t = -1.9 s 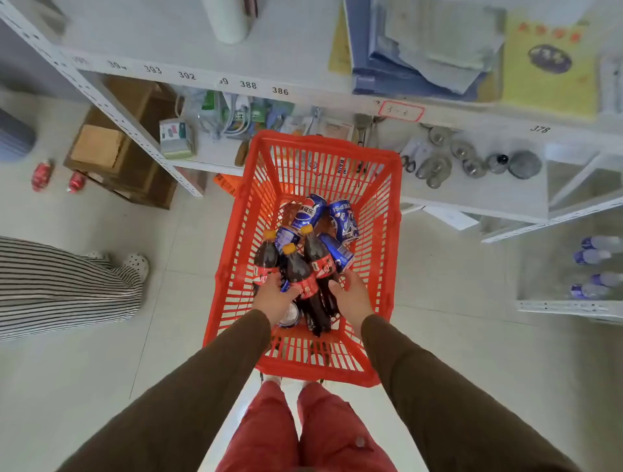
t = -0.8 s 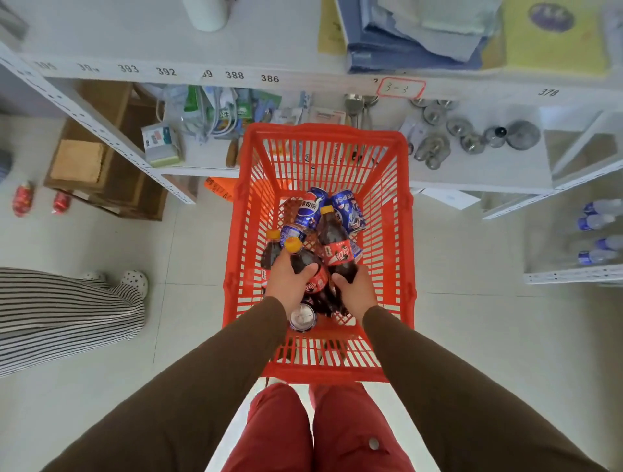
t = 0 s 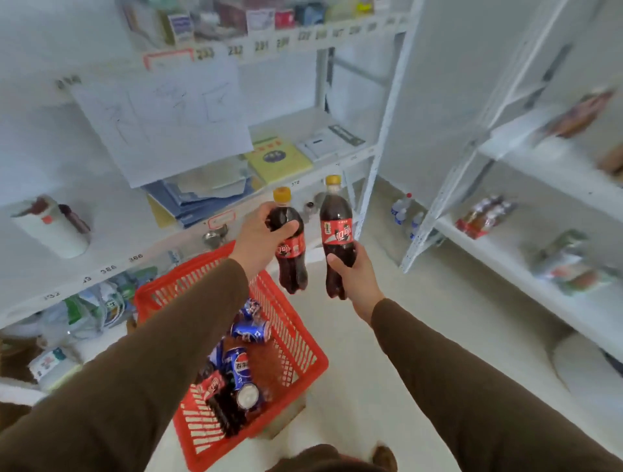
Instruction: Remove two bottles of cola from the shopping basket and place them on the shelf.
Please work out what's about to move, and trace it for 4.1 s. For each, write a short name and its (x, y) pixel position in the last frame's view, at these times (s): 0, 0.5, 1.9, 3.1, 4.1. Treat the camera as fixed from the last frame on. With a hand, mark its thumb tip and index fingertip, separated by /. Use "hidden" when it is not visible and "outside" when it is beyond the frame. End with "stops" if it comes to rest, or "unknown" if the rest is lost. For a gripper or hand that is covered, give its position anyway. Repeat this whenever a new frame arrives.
cola bottle with yellow cap: (289, 243) (614, 246) outside outside outside
cola bottle with yellow cap: (337, 236) outside outside outside outside
left hand: (296, 224)/(288, 212) outside outside outside outside
right hand: (330, 255)/(342, 241) outside outside outside outside

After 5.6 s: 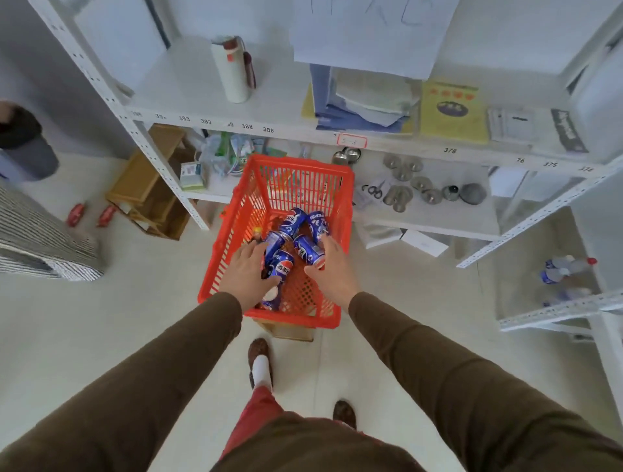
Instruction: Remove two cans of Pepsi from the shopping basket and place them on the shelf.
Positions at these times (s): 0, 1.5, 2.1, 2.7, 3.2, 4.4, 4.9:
blue Pepsi can: (291, 223) (291, 217) (291, 198) (385, 202) outside hidden hidden
blue Pepsi can: (310, 251) (302, 247) (307, 222) (428, 245) outside hidden hidden
left hand: (280, 274)/(264, 241) (296, 225)/(289, 223) (296, 209)/(293, 202) (387, 223)/(390, 194) outside unknown
right hand: (304, 266)/(322, 235) (295, 252)/(316, 249) (298, 226)/(313, 225) (407, 245)/(431, 252) outside unknown

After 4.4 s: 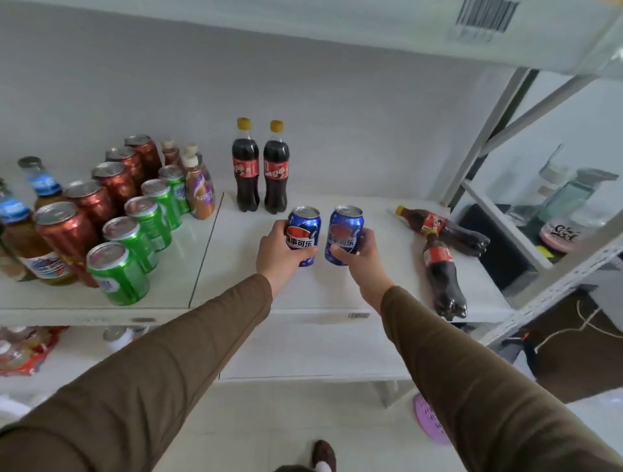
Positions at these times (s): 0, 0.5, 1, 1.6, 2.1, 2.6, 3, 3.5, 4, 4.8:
blue Pepsi can: (303, 235) (314, 197) (318, 190) stops
blue Pepsi can: (344, 235) (349, 201) (348, 194) stops
left hand: (319, 248)/(297, 226) (331, 207)/(310, 192) (333, 199)/(314, 185) (323, 212)/(298, 190) (245, 274)/(222, 251) outside unknown
right hand: (331, 248)/(350, 230) (343, 214)/(353, 196) (344, 207)/(352, 187) (348, 209)/(367, 191) (260, 265)/(265, 235) outside unknown

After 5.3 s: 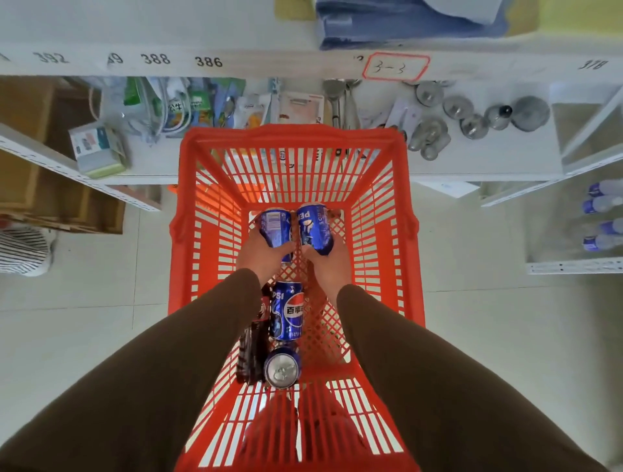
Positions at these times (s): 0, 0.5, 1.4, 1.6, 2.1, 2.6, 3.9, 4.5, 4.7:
blue Pepsi can: (275, 232) (279, 199) hidden hidden hidden hidden hidden hidden hidden
blue Pepsi can: (314, 229) (352, 222) hidden hidden hidden hidden hidden hidden hidden
left hand: (294, 241)/(271, 230) (291, 209)/(270, 201) unknown
right hand: (305, 246)/(318, 235) (341, 232)/(340, 237) unknown

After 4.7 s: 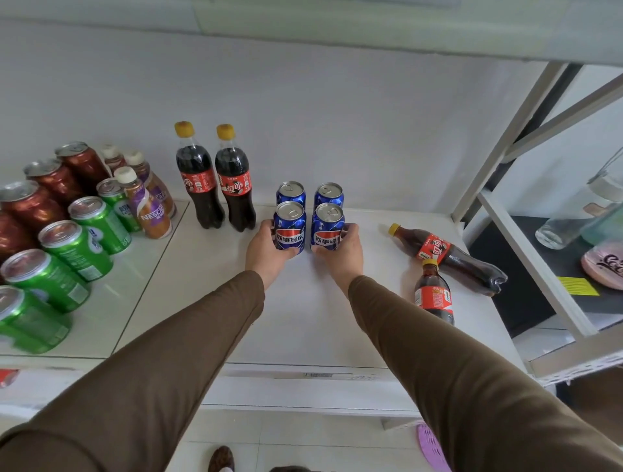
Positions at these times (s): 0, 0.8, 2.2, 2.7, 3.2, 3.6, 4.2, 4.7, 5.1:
left hand: (300, 249)/(280, 224) (150, 370)/(122, 329) unknown
right hand: (312, 245)/(338, 227) (174, 357)/(184, 305) unknown

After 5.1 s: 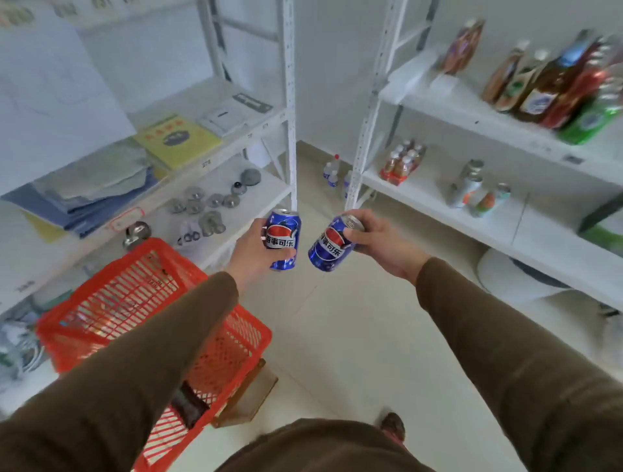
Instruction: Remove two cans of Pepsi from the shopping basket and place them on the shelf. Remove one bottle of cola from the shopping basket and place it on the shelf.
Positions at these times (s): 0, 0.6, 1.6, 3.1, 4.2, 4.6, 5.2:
blue Pepsi can: (281, 239) (592, 224) outside outside outside hidden hidden
blue Pepsi can: (335, 243) outside outside outside outside hidden hidden
left hand: (292, 256)/(278, 229) (586, 242)/(572, 209) outside outside (601, 213)/(585, 178) (454, 314)/(421, 281) (263, 354)/(224, 347)
right hand: (344, 236)/(343, 223) outside outside outside (619, 215)/outside (479, 306)/(463, 255) (270, 331)/(252, 298)

